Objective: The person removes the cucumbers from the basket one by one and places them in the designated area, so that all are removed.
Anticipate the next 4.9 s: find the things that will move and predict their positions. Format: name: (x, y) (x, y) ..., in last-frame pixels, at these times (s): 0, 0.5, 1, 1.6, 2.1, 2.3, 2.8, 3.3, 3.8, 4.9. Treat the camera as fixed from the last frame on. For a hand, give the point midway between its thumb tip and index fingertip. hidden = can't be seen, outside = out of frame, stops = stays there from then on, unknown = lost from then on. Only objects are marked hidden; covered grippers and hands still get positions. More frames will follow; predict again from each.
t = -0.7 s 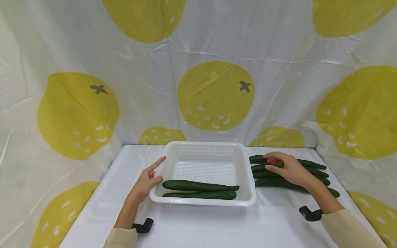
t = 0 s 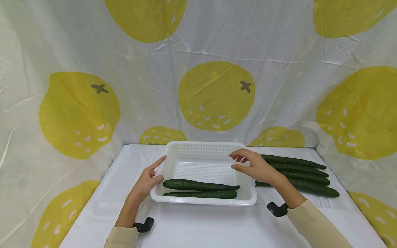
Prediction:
long dark green cucumber: (201, 186) (201, 186) (201, 186) (200, 185) (200, 186) (200, 186) (200, 181) (202, 175) (207, 169) (268, 166)
right hand: (227, 163) (205, 169) (199, 177) (198, 188) (198, 188) (198, 187) (198, 182) (200, 176) (208, 170) (266, 167)

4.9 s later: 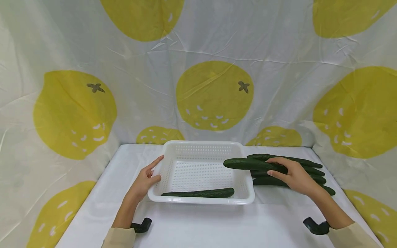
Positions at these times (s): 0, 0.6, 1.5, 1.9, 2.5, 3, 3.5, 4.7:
long dark green cucumber: (265, 166) (292, 176) (297, 190) (295, 190) stops
right hand: (264, 167) (292, 177) (291, 191) (290, 193) (275, 173) (245, 165) (220, 170) (195, 190)

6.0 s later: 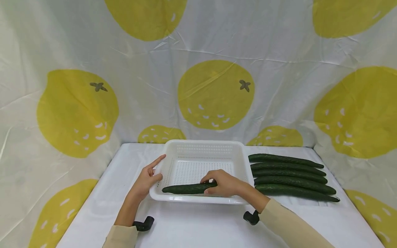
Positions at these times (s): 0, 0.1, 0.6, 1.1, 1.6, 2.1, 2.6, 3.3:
long dark green cucumber: (200, 189) (201, 186) (203, 177) (223, 174) (250, 176) (279, 182) (295, 192) (294, 201)
right hand: (198, 190) (199, 188) (202, 179) (222, 176) (249, 178) (277, 184) (293, 195) (288, 202)

